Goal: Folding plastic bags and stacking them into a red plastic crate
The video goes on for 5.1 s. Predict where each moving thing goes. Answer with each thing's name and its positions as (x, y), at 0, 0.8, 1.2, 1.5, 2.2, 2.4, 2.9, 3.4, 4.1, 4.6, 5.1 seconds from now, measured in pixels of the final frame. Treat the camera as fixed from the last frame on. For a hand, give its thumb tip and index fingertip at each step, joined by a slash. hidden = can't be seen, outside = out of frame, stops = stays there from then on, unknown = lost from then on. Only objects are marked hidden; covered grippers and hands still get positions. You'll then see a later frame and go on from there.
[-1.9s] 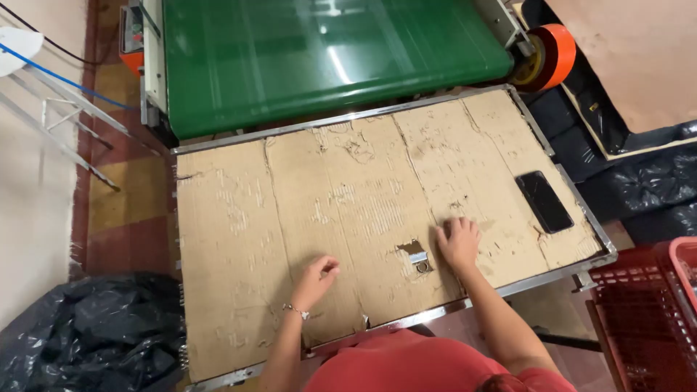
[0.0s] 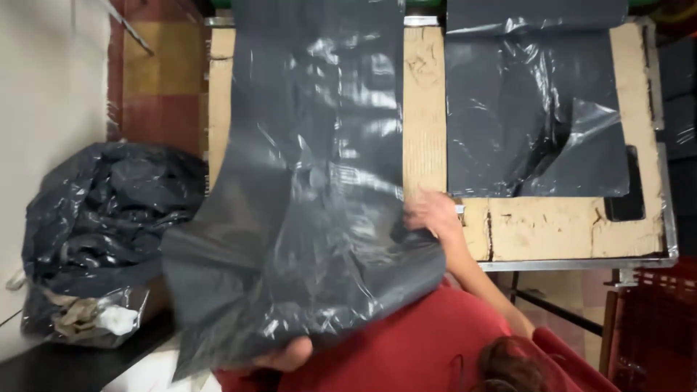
dark gray plastic bag: (310, 185) (329, 115) (322, 129) (323, 130) (322, 128) (323, 128) (322, 127) (336, 178) (347, 188) (365, 187) (335, 209)
dark gray plastic bag: (536, 87) (536, 87) (536, 87) (536, 87) (536, 87) (536, 87) (536, 87) (536, 87) (536, 87) (536, 87) (476, 102)
left hand: (308, 302)/(294, 300) (268, 207)/(255, 211) (260, 222)/(254, 224) (264, 196)/(252, 202) (314, 143)/(282, 115) (345, 147)/(327, 114) (326, 138)/(322, 120) (248, 136)/(244, 133) (322, 274)/(314, 276) (321, 182)/(318, 185) (367, 190)/(354, 172)
right hand: (409, 241)/(413, 213) (401, 147)/(410, 137) (415, 181)/(419, 176) (405, 166)/(411, 152) (360, 49)/(387, 32) (358, 52)/(382, 40) (364, 31)/(369, 38) (404, 187)/(407, 193) (331, 255)/(320, 240) (401, 211)/(391, 212) (565, 165)/(580, 157)

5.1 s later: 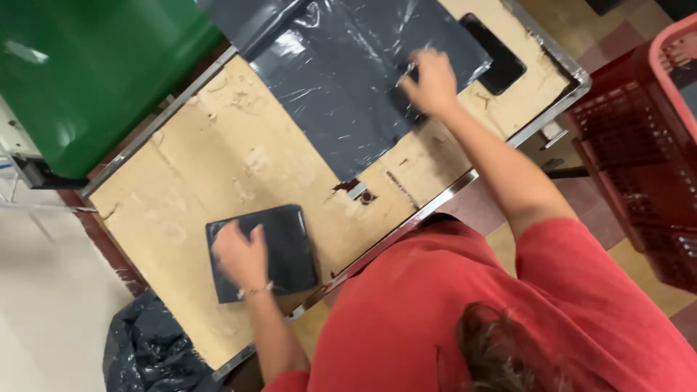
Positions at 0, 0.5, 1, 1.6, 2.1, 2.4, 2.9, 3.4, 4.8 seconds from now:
dark gray plastic bag: (343, 60) (329, 45) (338, 41) (355, 119) (338, 93) (338, 89) (338, 77) (373, 111) (419, 121)
left hand: (260, 230)/(239, 225) (420, 146)/(378, 120) (348, 185)/(345, 159) (224, 175)/(227, 159) (256, 103)/(248, 111) (261, 90)/(237, 98) (362, 83)/(349, 69) (266, 137)/(284, 129) (374, 135)/(367, 142)
right hand: (401, 83)/(409, 66) (414, 27)/outside (476, 3)/outside (480, 3)/(475, 11) outside outside outside (464, 59)/(454, 63) (470, 133)/(463, 135)

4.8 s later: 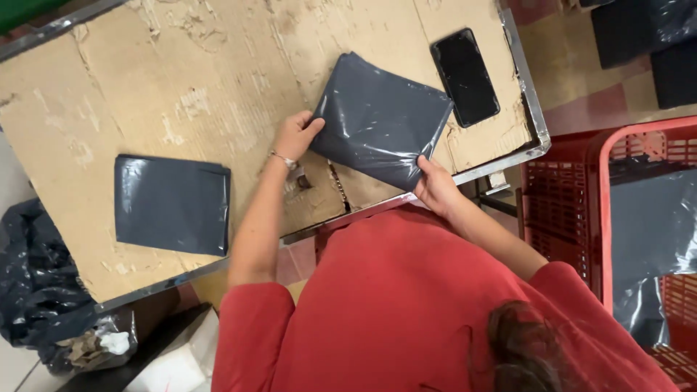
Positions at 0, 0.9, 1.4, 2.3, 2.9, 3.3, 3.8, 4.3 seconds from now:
dark gray plastic bag: (172, 205) (184, 194) (181, 195) (211, 247) (663, 245) (646, 232) hidden hidden
dark gray plastic bag: (381, 120) (156, 205) (151, 209) (218, 260) (696, 262) (671, 244) (645, 322) hidden
left hand: (328, 121)/(320, 124) (115, 209)/(99, 218) (125, 196)/(110, 198) (198, 248)/(203, 251) (425, 283)/(424, 268) (408, 271)/(405, 256) (279, 267)/(279, 256) (171, 270)/(173, 264)
right hand: (420, 153)/(414, 152) (232, 208)/(235, 198) (208, 218)/(211, 193) (263, 244)/(251, 207) outside (650, 253)/(652, 253) (491, 188)/(521, 176) (293, 143)/(307, 117)

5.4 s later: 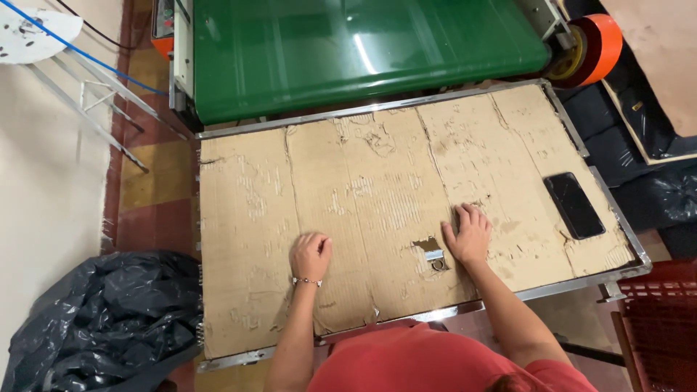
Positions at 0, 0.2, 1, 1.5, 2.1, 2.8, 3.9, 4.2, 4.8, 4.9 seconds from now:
dark gray plastic bag: hidden hidden hidden hidden (283, 76) (319, 207) (321, 241) (321, 240) (331, 234) (321, 224)
dark gray plastic bag: hidden hidden hidden hidden (451, 39) (464, 150) stops
left hand: (329, 240)/(326, 244) (328, 238)/(326, 243) (314, 168)/(312, 168) (302, 123)/(304, 131) (283, 120)/(288, 130) (322, 316)/(320, 326) (341, 306)/(340, 309) (330, 330)/(315, 310) (196, 272)/(197, 272) (178, 217)/(192, 211)
right hand: (442, 223)/(455, 206) (442, 223)/(455, 206) (450, 163)/(455, 158) (452, 108)/(452, 112) (449, 88)/(440, 97) (398, 233)/(405, 227) (395, 250)/(405, 235) (383, 247)/(379, 229) (456, 225)/(456, 222) (427, 188)/(432, 187)

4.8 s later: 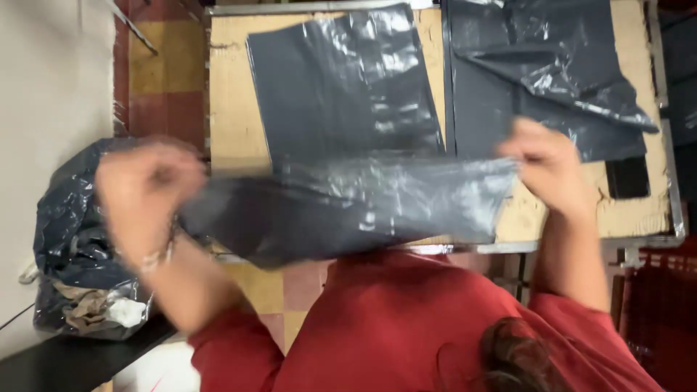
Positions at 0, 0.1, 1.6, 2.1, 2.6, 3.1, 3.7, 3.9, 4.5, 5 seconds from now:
dark gray plastic bag: (348, 152) (337, 141) (357, 154) (357, 160) (362, 182) (384, 173) (338, 175) stops
dark gray plastic bag: (544, 74) (544, 74) (544, 74) (544, 74) (544, 74) (544, 74) (627, 50) (637, 38) outside outside
left hand: (193, 172)/(194, 172) (175, 106)/(191, 101) (250, 121)/(294, 120) (288, 165)/(265, 151) (354, 253)/(345, 248) (333, 163)/(325, 165) (541, 79)/(550, 48) (543, 71)/(553, 39) (497, 137)/(491, 119) (497, 145)/(501, 148)
right hand: (492, 165)/(492, 161) (467, 116)/(473, 116) (437, 109)/(434, 109) (443, 184)/(436, 179) (354, 251)/(346, 231) (417, 202)/(411, 208) (637, 94)/(638, 97) (628, 90)/(629, 92) (630, 102)/(643, 74) (649, 104)/(647, 93)

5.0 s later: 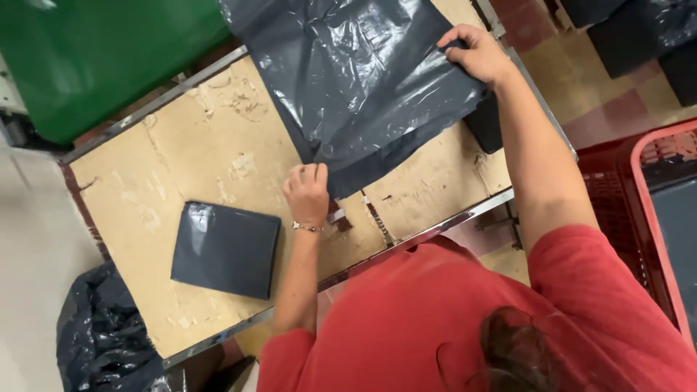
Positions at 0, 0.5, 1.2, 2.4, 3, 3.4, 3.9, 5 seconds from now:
dark gray plastic bag: (354, 76) (340, 125) (327, 246) (328, 112) (341, 169) (364, 190) (413, 166) (131, 309)
left hand: (316, 171)/(324, 170) (325, 184)/(318, 170) (248, 202)/(253, 180) (260, 129)/(306, 120) (304, 192)/(273, 180) (383, 241)/(368, 241) (370, 155)/(365, 159) (177, 235)/(163, 243)
right hand: (445, 56)/(438, 47) (436, 60)/(431, 52) (503, 100)/(517, 104) (401, 63)/(399, 58) (469, 162)/(451, 153) (384, 236)/(369, 213) (455, 196)/(448, 196) (255, 257)/(256, 253)

